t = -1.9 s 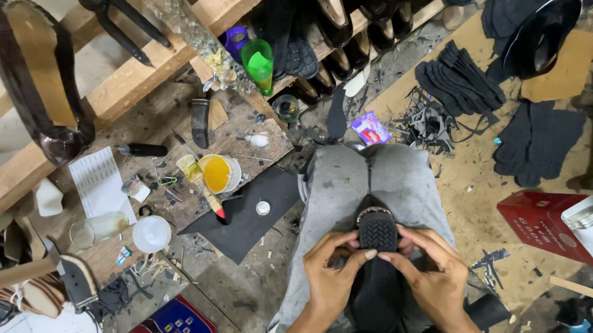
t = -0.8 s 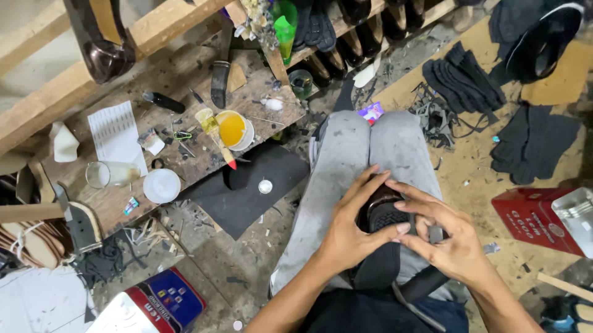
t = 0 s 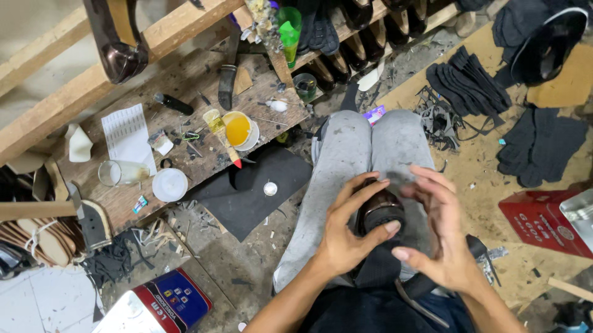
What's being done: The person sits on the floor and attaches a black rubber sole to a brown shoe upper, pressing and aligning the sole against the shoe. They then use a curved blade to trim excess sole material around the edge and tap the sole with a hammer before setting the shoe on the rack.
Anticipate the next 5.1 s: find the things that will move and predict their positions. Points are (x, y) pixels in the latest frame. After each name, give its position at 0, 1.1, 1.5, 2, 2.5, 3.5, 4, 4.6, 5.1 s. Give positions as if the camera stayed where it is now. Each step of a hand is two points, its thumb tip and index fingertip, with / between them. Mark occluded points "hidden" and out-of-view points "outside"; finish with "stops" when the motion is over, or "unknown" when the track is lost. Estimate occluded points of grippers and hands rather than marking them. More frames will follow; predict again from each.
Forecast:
brown shoe with black rubber sole: (380, 231) (390, 172) (373, 163) (363, 158) (367, 150) (376, 160) (381, 157) (388, 150) (381, 152)
left hand: (395, 228)/(386, 183) (381, 205)/(389, 170) (367, 189)/(361, 159) (361, 177)/(346, 147) (356, 165)/(343, 146) (410, 165)/(404, 139) (425, 164)/(420, 141) (429, 160)/(426, 124) (343, 177)/(334, 145)
right hand: (396, 252)/(421, 180) (391, 195)/(407, 174) (383, 187)/(401, 158) (378, 172)/(386, 160) (375, 159)/(408, 133) (421, 166)/(424, 135) (427, 167)/(425, 140) (453, 151)/(443, 107) (414, 190)/(420, 137)

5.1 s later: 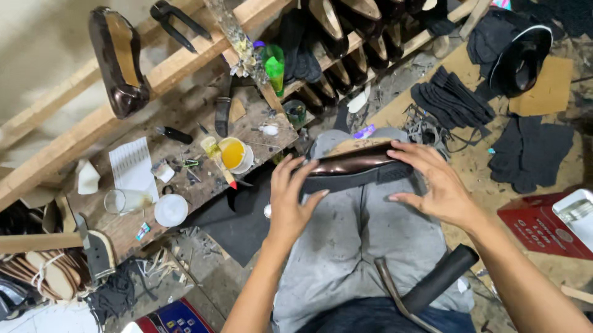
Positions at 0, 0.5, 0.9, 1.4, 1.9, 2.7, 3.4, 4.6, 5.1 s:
brown shoe with black rubber sole: (357, 168) (353, 164) (356, 164) (360, 161) (355, 170) (347, 176) (348, 183) (350, 181) (343, 184)
left hand: (325, 194)/(313, 164) (360, 191)/(354, 178) (367, 181)/(358, 176) (363, 181)/(357, 166) (339, 189)/(331, 185) (319, 199)/(289, 167) (336, 215)/(328, 176) (332, 205)/(329, 184) (311, 202)/(309, 181)
right hand: (391, 202)/(389, 152) (388, 185)/(389, 165) (386, 182)/(388, 166) (389, 171)/(392, 142) (363, 192)/(358, 155) (335, 199)/(332, 169) (348, 212)/(351, 202) (342, 205)/(345, 193) (334, 216)/(324, 171)

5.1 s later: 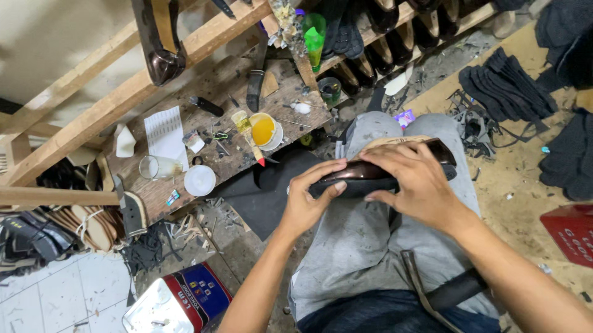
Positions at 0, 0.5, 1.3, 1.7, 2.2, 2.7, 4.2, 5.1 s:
brown shoe with black rubber sole: (382, 170) (381, 173) (396, 157) (379, 173) (392, 224) (399, 228) (385, 222) (382, 227)
hammer with black handle: (448, 294) (448, 294) (448, 294) (448, 294) (448, 294) (448, 294) (448, 294) (471, 316)
left hand: (344, 186)/(345, 164) (382, 183)/(369, 157) (407, 171)/(394, 140) (343, 189)/(327, 139) (391, 212)/(384, 186) (394, 202)/(394, 193) (387, 248)/(369, 189) (395, 202)/(379, 155)
right hand: (368, 203)/(363, 155) (385, 187)/(384, 148) (428, 177)/(421, 143) (420, 206)/(408, 149) (399, 200)/(395, 178) (405, 195)/(397, 187) (369, 275)/(416, 204) outside/(455, 304)

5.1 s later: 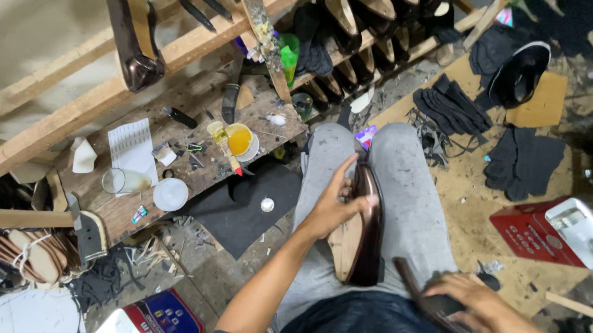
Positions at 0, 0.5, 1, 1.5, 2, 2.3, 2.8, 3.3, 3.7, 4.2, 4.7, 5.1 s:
brown shoe with black rubber sole: (359, 227) (366, 238) (363, 233) (363, 226) (365, 223) (365, 223) (366, 230) (381, 164) (386, 162) (379, 171) (376, 174) (374, 179)
hammer with black handle: (443, 305) (436, 261) (430, 238) (430, 222) (433, 204) (426, 190) (431, 154) (453, 187) (454, 225) (486, 238) (499, 230) (487, 236)
left hand: (370, 202)/(352, 160) (375, 166)/(390, 182) (367, 158)/(384, 182) (364, 153)/(385, 178) (365, 151)/(385, 177) (365, 151)/(386, 177) (369, 157)/(384, 180) (381, 111)/(407, 129) (396, 103)/(426, 127) (404, 130)/(425, 157) (403, 136)/(419, 165) (403, 144)/(417, 171)
right hand: (449, 324)/(428, 298) (436, 227)/(422, 214) (412, 222)/(409, 213) (418, 199)/(410, 195) (411, 187)/(409, 186) (405, 173)/(403, 172) (386, 158)/(387, 158) (459, 164)/(448, 143) (458, 202)/(458, 184) (450, 220)/(446, 197) (453, 218)/(453, 197) (448, 209)/(444, 189)

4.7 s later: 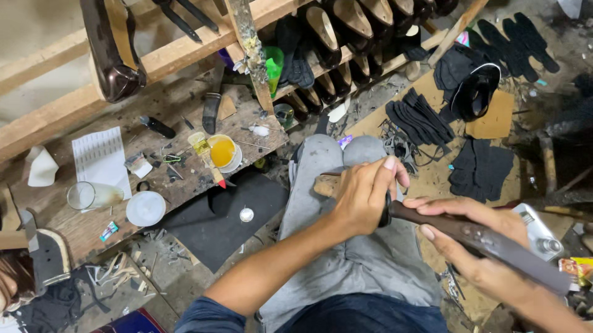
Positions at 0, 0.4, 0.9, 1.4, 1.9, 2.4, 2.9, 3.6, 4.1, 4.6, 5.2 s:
brown shoe with black rubber sole: (363, 192) (362, 198) (349, 212) (360, 218) (361, 213) stops
hammer with black handle: (473, 245) (462, 250) (428, 257) (446, 314) (454, 308) (451, 297) (444, 276) (439, 249) (422, 221) (421, 222) (424, 204)
left hand: (388, 158)/(401, 184) (389, 166)/(400, 190) (340, 192)/(315, 172) (369, 216)/(357, 216) (378, 225)/(351, 213) (381, 231)/(352, 216) (377, 233)/(351, 216) (372, 234)/(347, 217) (373, 232)/(346, 214) (370, 237)/(349, 212) (374, 230)/(351, 211)
right hand: (433, 233)/(432, 214) (427, 225)/(423, 206) (417, 240)/(409, 218) (437, 293)/(434, 278) (435, 279)/(430, 268) (433, 265)/(425, 257) (425, 253)/(420, 245) (405, 226)/(403, 222) (398, 201)/(398, 198) (408, 199)/(404, 193) (403, 183)/(402, 183)

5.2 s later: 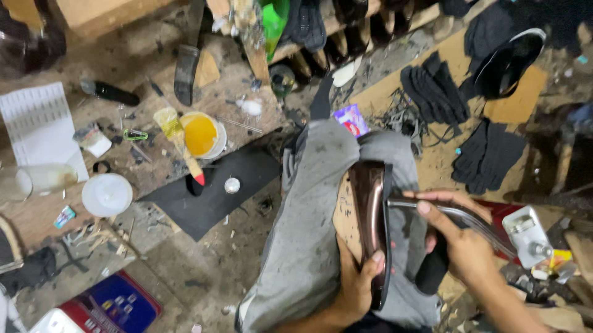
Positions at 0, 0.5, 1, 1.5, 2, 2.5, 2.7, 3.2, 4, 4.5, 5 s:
brown shoe with black rubber sole: (366, 227) (366, 224) (362, 261) (354, 242) (349, 239) (400, 263) (393, 263) (391, 210) (386, 256) (344, 259) (354, 228)
hammer with black handle: (443, 236) (447, 203) (444, 260) (420, 256) (438, 227) (461, 295) (443, 301) (453, 261) (470, 292) (433, 315) (435, 317)
left hand: (378, 254)/(352, 219) (380, 255)/(353, 216) (355, 251)/(339, 207) (366, 201)/(368, 195) (361, 192)/(364, 189) (407, 244)/(412, 241) (398, 252)/(402, 249) (402, 183)/(405, 183) (394, 262)/(393, 256) (331, 243)/(336, 222) (358, 250)/(357, 230)
right hand: (422, 206)/(419, 202) (423, 176)/(419, 169) (446, 233)/(420, 223) (425, 224)/(406, 214) (415, 197)/(396, 193) (474, 276)/(461, 251) (461, 278)/(446, 254) (469, 244)/(461, 220) (467, 255)/(445, 236) (434, 294)/(414, 278) (417, 294)/(409, 282)

